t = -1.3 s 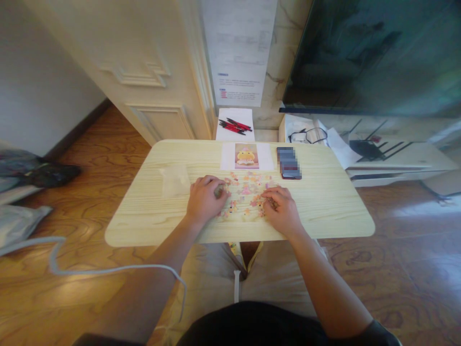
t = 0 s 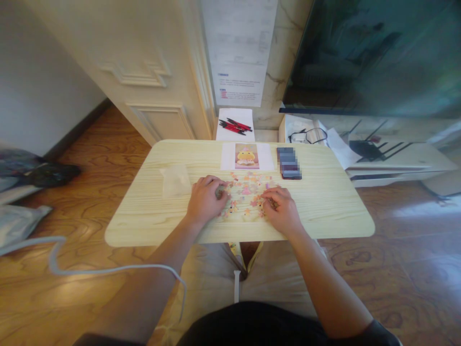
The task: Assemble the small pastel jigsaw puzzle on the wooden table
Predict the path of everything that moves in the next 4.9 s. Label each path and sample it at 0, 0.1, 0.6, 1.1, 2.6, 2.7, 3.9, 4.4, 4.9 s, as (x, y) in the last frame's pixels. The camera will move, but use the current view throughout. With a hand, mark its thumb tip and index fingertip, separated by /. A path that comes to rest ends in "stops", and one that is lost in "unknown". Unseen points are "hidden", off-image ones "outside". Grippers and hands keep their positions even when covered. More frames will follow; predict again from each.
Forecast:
left hand: (225, 192)/(226, 186) (226, 192)/(227, 187) (226, 193)/(228, 185) (227, 192)/(229, 188) (225, 191)/(227, 189) (223, 190)/(225, 187) (235, 200)/(239, 192) (237, 206)/(242, 194) (237, 211)/(246, 195)
right hand: (266, 201)/(260, 199) (266, 201)/(260, 199) (267, 201)/(260, 199) (267, 201)/(260, 199) (266, 201)/(260, 199) (267, 201)/(260, 200) (255, 204)/(254, 192) (250, 210)/(249, 190) (253, 194)/(249, 182)

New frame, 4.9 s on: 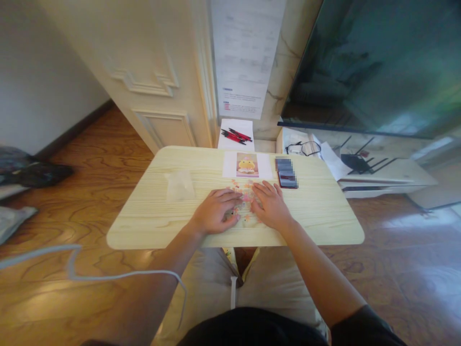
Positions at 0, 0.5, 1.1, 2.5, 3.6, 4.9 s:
left hand: (238, 217)/(246, 202) (236, 212)/(242, 199) (234, 208)/(239, 199) (237, 216)/(242, 206) stops
right hand: (253, 201)/(250, 189) (256, 199)/(252, 193) (260, 202)/(250, 197) (279, 216)/(271, 214) (289, 207)/(281, 202) (264, 216)/(262, 207)

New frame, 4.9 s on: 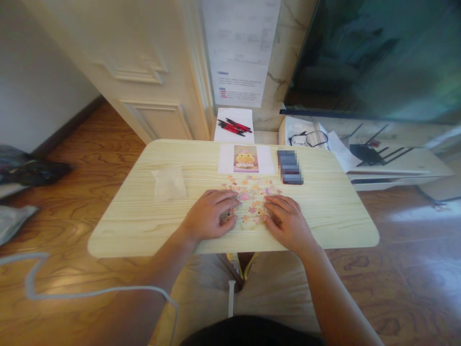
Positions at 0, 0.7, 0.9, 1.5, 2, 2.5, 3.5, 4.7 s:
left hand: (234, 217)/(241, 205) (219, 200)/(213, 173) (214, 200)/(217, 177) (219, 201)/(228, 186) (222, 201)/(227, 182) (221, 197)/(227, 188) (222, 193)/(223, 190) (222, 193)/(221, 189)
right hand: (265, 217)/(262, 207) (268, 214)/(266, 203) (268, 215)/(266, 204) (268, 214)/(265, 204) (268, 214)/(265, 204) (268, 214)/(265, 204) (268, 215)/(266, 204) (230, 197)/(228, 197)

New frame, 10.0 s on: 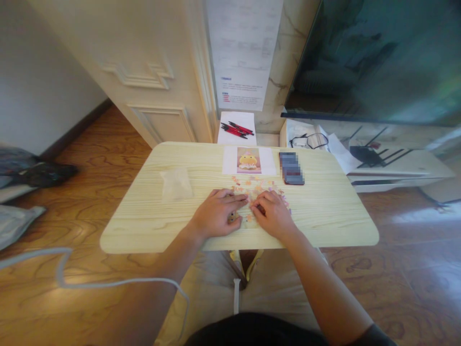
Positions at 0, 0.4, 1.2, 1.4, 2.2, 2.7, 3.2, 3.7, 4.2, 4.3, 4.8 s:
small pink puzzle piece: (250, 203) (251, 201) (249, 201) (250, 201) (250, 201) (253, 198) (253, 194) (252, 193) hidden hidden hidden
right hand: (253, 207)/(254, 210) (256, 204)/(256, 206) (252, 206)/(254, 205) (252, 206)/(253, 204) (254, 205)/(253, 206) (256, 201)/(258, 201) (255, 196)/(257, 193) (256, 193)/(255, 192) (271, 194)/(265, 193) (273, 194)/(267, 190) (253, 211)/(249, 203)

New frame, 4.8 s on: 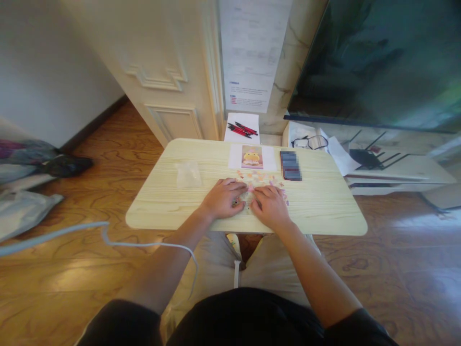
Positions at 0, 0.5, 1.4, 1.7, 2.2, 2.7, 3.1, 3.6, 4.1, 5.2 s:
dark pink puzzle piece: hidden hidden hidden hidden (231, 179) (231, 179) (232, 180) (239, 190) (241, 180) (242, 180)
left hand: (244, 204)/(252, 191) (238, 190)/(240, 177) (236, 185)/(239, 184) (230, 179)/(235, 183) (216, 177)/(228, 180) (223, 180)/(231, 191) (229, 183)/(234, 190) (234, 198)/(240, 194) (239, 193)/(243, 181) (237, 193)/(241, 186)

